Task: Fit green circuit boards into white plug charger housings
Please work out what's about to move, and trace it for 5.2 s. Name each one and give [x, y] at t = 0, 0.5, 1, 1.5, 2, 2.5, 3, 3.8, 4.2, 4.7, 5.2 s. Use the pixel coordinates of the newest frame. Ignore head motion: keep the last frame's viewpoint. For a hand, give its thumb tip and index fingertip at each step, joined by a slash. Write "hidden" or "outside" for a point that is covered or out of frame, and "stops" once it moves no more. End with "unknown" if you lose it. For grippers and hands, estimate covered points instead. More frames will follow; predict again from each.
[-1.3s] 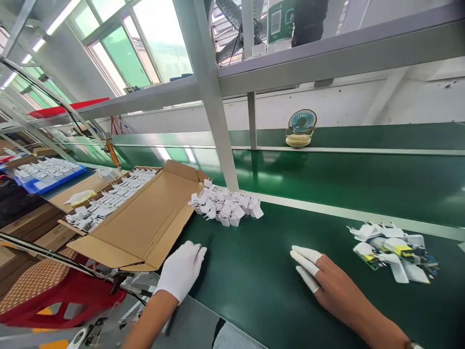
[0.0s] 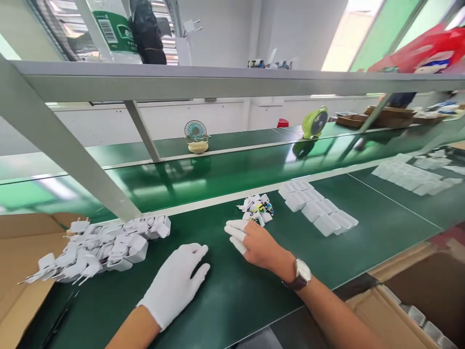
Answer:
green circuit board with plug cap: hidden [263, 206] [268, 200] [233, 249] [227, 255] [226, 255] [225, 254] [205, 240] [199, 256] [196, 259] [195, 260]
white charger housing: [326, 226] [326, 226] [328, 224] [306, 230] [203, 256] [198, 263] [201, 260] [184, 258] [193, 263] [195, 266] [195, 267]
left hand: [204, 264]/[208, 250] [271, 214]/[263, 200] [267, 202]/[262, 189] [229, 259]/[233, 232] [201, 266]/[206, 239] [199, 285]/[192, 236] [186, 272]/[193, 238] [189, 266]/[176, 232] [195, 272]/[192, 241] [197, 273]/[196, 242] [197, 271]/[196, 244]
right hand: [236, 240]/[223, 229] [313, 235]/[306, 223] [343, 237]/[340, 242] [330, 244]/[324, 245] [236, 256]/[216, 243] [241, 262]/[229, 244] [240, 257]/[223, 240] [218, 248]/[202, 230] [213, 264]/[201, 241] [212, 267]/[199, 245] [209, 269]/[196, 247]

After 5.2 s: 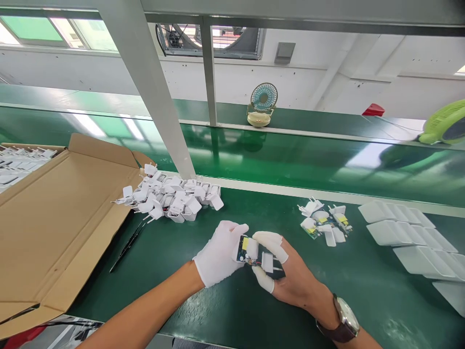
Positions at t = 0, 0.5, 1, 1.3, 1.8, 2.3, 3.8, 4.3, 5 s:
green circuit board with plug cap: [249, 250] [250, 250] [250, 249] [250, 248] [250, 248] [247, 251] [253, 225] hidden hidden
white charger housing: [238, 248] [238, 248] [237, 248] [237, 247] [237, 247] [244, 248] [247, 236] [240, 242] [240, 243]
left hand: [240, 254]/[246, 228] [240, 254]/[247, 230] [245, 249]/[248, 234] [244, 249]/[247, 230] [244, 247]/[248, 229] [250, 253]/[258, 235] [228, 240]/[229, 213] [228, 238]/[231, 216] [239, 250]/[237, 223]
right hand: [262, 266]/[255, 239] [262, 264]/[254, 237] [261, 266]/[256, 241] [262, 264]/[256, 241] [260, 264]/[256, 240] [263, 263]/[261, 236] [262, 248]/[252, 237] [252, 252]/[244, 236] [251, 237]/[238, 233]

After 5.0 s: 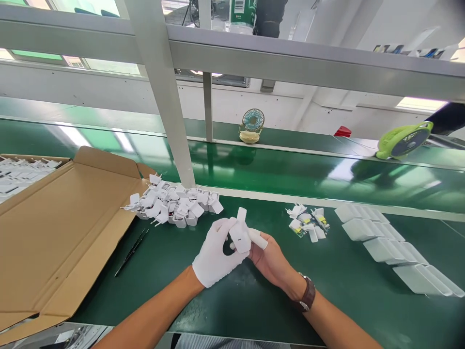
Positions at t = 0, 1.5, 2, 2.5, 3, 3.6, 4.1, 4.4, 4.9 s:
white charger housing: [240, 238] [241, 242] [242, 244] [243, 243] [252, 227] [248, 235] stops
white plug charger: hidden hidden hidden hidden hidden [197, 217] [215, 245] stops
left hand: [240, 246]/[237, 221] [235, 242]/[244, 223] [231, 236]/[241, 227] [231, 235]/[240, 226] [219, 229]/[222, 224] [199, 229]/[195, 240] [215, 238]/[212, 232] [211, 233]/[217, 227] [208, 235]/[217, 230]
right hand: [250, 231]/[238, 230] [248, 234]/[239, 239] [246, 234]/[238, 245] [246, 234]/[238, 246] [257, 233]/[260, 218] [253, 241]/[250, 227] [254, 242]/[251, 236] stops

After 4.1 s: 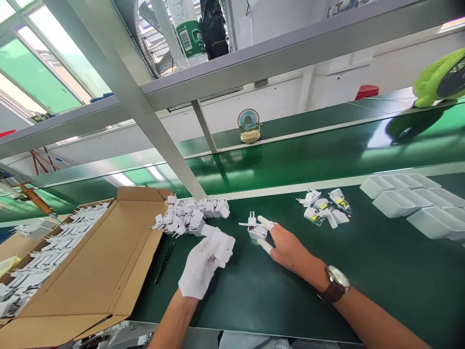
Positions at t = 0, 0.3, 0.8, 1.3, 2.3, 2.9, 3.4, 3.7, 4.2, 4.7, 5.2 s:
right hand: [264, 239]/[261, 234] [264, 240]/[262, 236] [265, 239]/[262, 237] [264, 240]/[262, 237] [261, 243]/[252, 230] [261, 246]/[251, 234] stops

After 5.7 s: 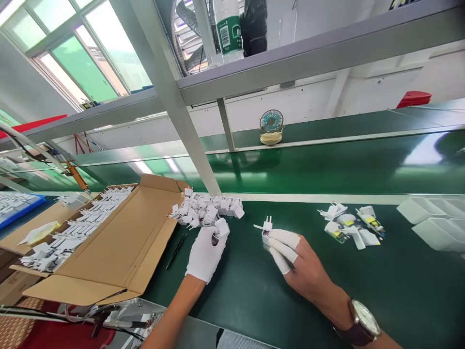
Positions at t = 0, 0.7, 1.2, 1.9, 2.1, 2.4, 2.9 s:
white charger housing: [267, 238] [273, 238] [269, 239] [267, 242] [267, 243] [264, 243] [228, 234]
white plug charger: [221, 229] [220, 216] hidden hidden hidden hidden hidden
left hand: [224, 235]/[220, 236] [221, 221]/[215, 229] [250, 243]/[246, 228] [271, 255]/[265, 225] [271, 255]/[264, 225] [265, 250]/[265, 231] [229, 242]/[226, 239]
right hand: [278, 251]/[270, 241] [279, 242]/[277, 228] [279, 244]/[268, 232] [273, 235]/[264, 240] [273, 235]/[263, 239] [274, 239]/[269, 235] [273, 254]/[264, 242]

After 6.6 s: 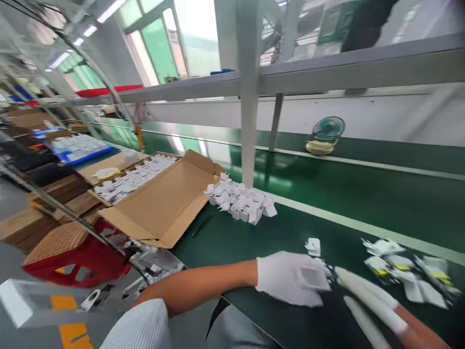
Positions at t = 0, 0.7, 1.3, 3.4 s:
white charger housing: [312, 278] [297, 245] [293, 248] [295, 242]
green circuit board with plug cap: [325, 269] [325, 269] [317, 266] [318, 256]
left hand: [327, 314]/[337, 284] [299, 261]/[309, 236] [296, 262]/[306, 241] [291, 254]/[295, 219]

